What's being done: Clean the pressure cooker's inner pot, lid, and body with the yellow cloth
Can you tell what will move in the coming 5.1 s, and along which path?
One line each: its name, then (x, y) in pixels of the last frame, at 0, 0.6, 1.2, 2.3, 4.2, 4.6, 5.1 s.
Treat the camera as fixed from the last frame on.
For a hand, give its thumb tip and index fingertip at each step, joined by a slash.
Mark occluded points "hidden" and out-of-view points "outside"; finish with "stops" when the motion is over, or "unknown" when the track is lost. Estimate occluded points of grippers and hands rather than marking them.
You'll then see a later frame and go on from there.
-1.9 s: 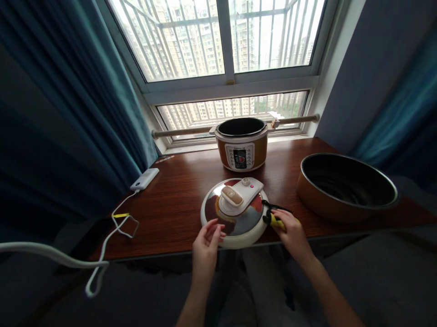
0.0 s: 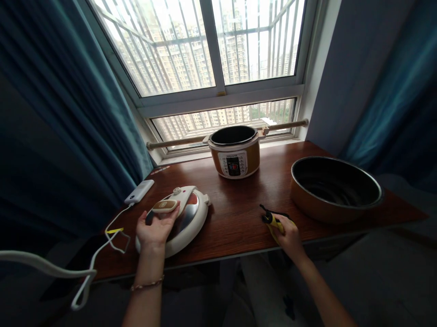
yellow cloth with black trim: (274, 222) (242, 232) hidden (259, 130) (276, 148) (255, 154) (250, 184)
gold and white pressure cooker body: (235, 153) (235, 153) (235, 153) (232, 152) (239, 183) stops
left hand: (150, 211)/(159, 203) (158, 211)/(161, 202) (180, 230)/(188, 221) (202, 143)/(202, 146) (191, 164)/(195, 175) (201, 169)/(203, 163) (229, 190)/(231, 175)
right hand: (273, 225)/(270, 217) (243, 243)/(233, 232) unknown

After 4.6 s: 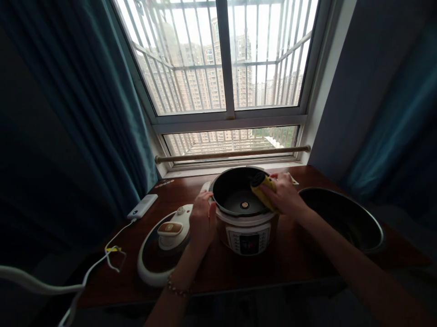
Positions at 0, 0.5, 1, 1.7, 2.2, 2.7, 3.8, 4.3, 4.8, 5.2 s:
yellow cloth with black trim: (264, 190) (258, 218) (263, 185) (262, 188) (239, 210) (224, 206) (246, 165) (244, 185) (241, 212) (248, 208)
left hand: (214, 203)/(215, 195) (239, 226)/(241, 210) (236, 225)/(240, 211) (236, 224)/(240, 209) (230, 222)/(229, 203) (243, 219)/(243, 204) (242, 176)/(246, 182) unknown
right hand: (261, 185)/(266, 185) (255, 207)/(262, 209) (261, 177)/(259, 176) (255, 180)/(257, 177) (236, 204)/(243, 212) (258, 195)/(250, 190) (264, 208)/(257, 207) (264, 208)/(258, 208) (263, 206)/(258, 207) (247, 194)/(245, 200)

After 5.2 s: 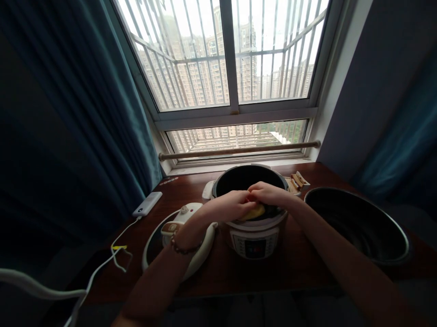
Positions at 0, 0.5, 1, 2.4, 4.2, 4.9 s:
yellow cloth with black trim: (254, 213) (256, 215) (254, 165) hidden (246, 177) (208, 181)
left hand: (254, 204)/(251, 210) (249, 220)/(243, 201) (264, 233)/(257, 214) (259, 233)/(257, 213) (237, 184)/(246, 187) (203, 180)/(210, 181)
right hand: (253, 196)/(250, 202) (255, 216)/(262, 220) (252, 181)/(253, 185) unknown

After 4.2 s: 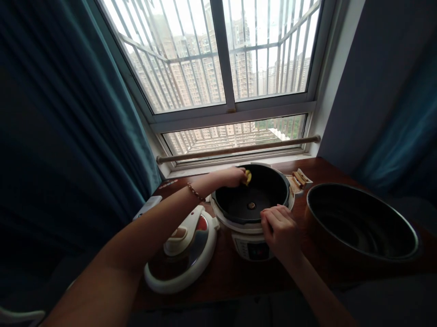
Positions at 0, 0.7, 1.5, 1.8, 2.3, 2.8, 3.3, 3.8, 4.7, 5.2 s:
yellow cloth with black trim: (247, 177) (208, 184) (255, 217) (260, 206) (289, 177) (249, 151) (257, 160) (228, 163) (282, 180) (292, 235)
left hand: (237, 185)/(247, 187) (202, 183)/(209, 183) (267, 248)/(259, 216) (264, 245)/(261, 214) (254, 235)/(258, 217) (251, 234)/(255, 217) (250, 234)/(255, 218) (251, 235)/(256, 219) (253, 234)/(258, 218) (255, 236)/(259, 218)
right hand: (264, 215)/(262, 220) (264, 216)/(262, 221) (275, 239)/(274, 212) (271, 225)/(271, 204) (298, 189)/(295, 173) (258, 155)/(249, 149) (263, 164)/(260, 162) (234, 163)/(229, 162) (289, 186)/(281, 182) (291, 245)/(293, 228)

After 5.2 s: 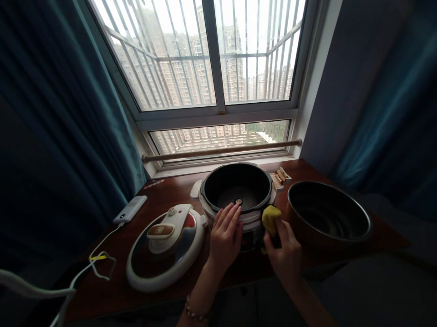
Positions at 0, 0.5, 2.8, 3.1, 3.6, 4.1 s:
yellow cloth with black trim: (271, 223) (211, 223) (230, 277) (226, 277) (208, 279) (224, 226)
left hand: (239, 225)/(243, 209) (220, 241)/(201, 224) (221, 274)/(229, 265) (211, 271)/(220, 261) unknown
right hand: (270, 232)/(272, 216) (218, 239)/(210, 219) (245, 271)/(247, 258) (249, 273)/(247, 262) (234, 268)/(234, 256) (259, 286)/(255, 281)

